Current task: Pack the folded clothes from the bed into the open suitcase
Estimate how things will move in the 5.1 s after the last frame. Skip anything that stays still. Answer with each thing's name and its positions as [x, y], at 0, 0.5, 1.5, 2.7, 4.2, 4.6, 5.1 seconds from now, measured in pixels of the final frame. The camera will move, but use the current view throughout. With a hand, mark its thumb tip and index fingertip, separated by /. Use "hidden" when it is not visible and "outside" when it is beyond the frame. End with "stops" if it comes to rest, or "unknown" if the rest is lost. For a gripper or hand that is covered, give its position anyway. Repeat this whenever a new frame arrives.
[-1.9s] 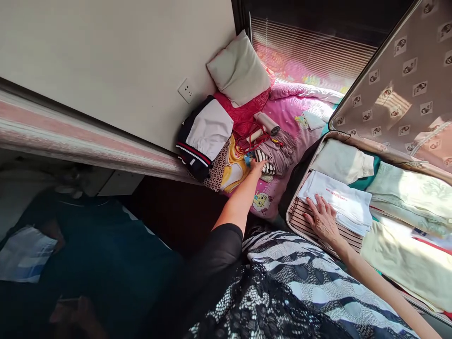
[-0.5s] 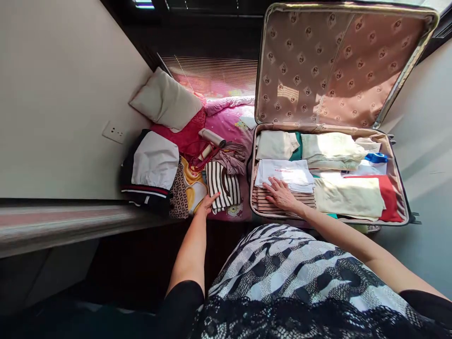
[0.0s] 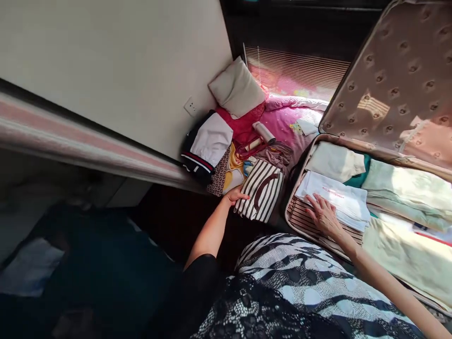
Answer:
silver hair dryer with red cord: [262, 134] [262, 134] [264, 132] [384, 208] [394, 211] [400, 212] [410, 215]
left hand: [253, 197]/[253, 189] [255, 170]/[252, 169] [257, 145]/[252, 134] [345, 206]/[355, 196] [255, 195]/[251, 187] [298, 180]/[301, 177] [324, 192]/[326, 182]
right hand: [308, 207]/[305, 196] [307, 209]/[306, 199] [302, 207]/[302, 199] [387, 227]/[396, 215] [338, 198]/[336, 190] [348, 197]/[347, 192] [368, 203]/[364, 195]

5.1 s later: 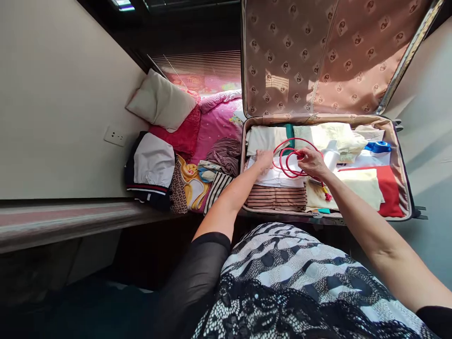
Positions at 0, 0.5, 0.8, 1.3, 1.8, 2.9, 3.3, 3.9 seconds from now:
brown and white striped shirt: [218, 189] [218, 189] [218, 189] [218, 189] [218, 189] [225, 194] [215, 202] [264, 170]
white shirt with red lettering: [279, 173] [278, 172] [269, 175] [239, 169] [290, 158] [282, 158] [280, 159] [289, 150]
left hand: [272, 168]/[272, 159] [271, 170]/[272, 164] [259, 174]/[261, 171] [218, 175]/[219, 169] [282, 160]/[277, 155] [218, 197]/[211, 192] [217, 207]/[216, 198] [263, 172]/[250, 159]
right hand: [300, 163]/[295, 159] [299, 162]/[295, 158] [302, 158]/[302, 154] [284, 167]/[279, 156] [322, 164]/[320, 156] [281, 182]/[280, 168] [281, 181]/[278, 170] [297, 184]/[293, 177]

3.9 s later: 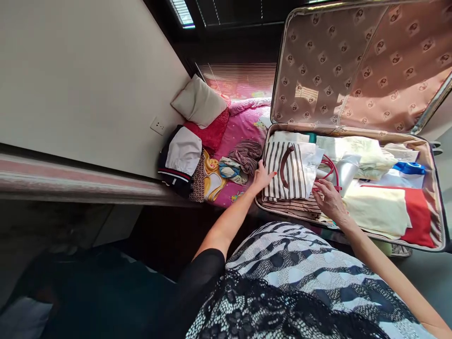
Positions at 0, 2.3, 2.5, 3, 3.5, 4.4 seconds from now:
mauve garment: [246, 155] hidden hidden [421, 169] [392, 171] [383, 162]
right hand: [314, 191]/[310, 184] [291, 186]/[302, 166] [299, 187]/[307, 161] [397, 193]/[406, 194] [372, 191]/[387, 186] [373, 166]/[374, 155]

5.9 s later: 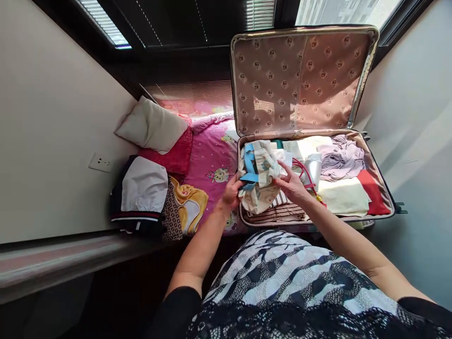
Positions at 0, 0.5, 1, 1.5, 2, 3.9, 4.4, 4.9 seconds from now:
cream and blue garment: [258, 175] [299, 155] [294, 154] [289, 154] [293, 151] [300, 155] stops
navy and white jacket: [141, 193] [141, 193] [141, 193] [141, 193] [141, 193] [69, 190] [237, 202] [269, 173]
left hand: [244, 179]/[243, 173] [285, 162]/[274, 150] [291, 161]/[289, 151] [291, 166]/[287, 155] [237, 185]/[238, 176] outside/[25, 213] unknown
right hand: [274, 180]/[275, 161] [312, 147]/[312, 138] [293, 158]/[292, 150] [287, 153]/[286, 147] [292, 155]/[289, 145] [231, 189]/[228, 164] [258, 206]/[251, 183] [288, 179]/[292, 163]

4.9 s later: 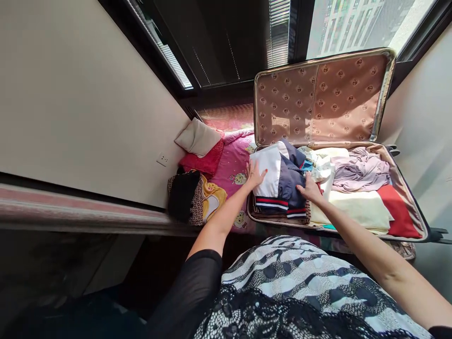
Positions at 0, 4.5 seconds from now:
black folded garment: [183, 196] [360, 203]
left hand: [268, 168]/[259, 159] [312, 224]/[323, 215]
right hand: [295, 183]/[302, 170] [382, 201]/[379, 188]

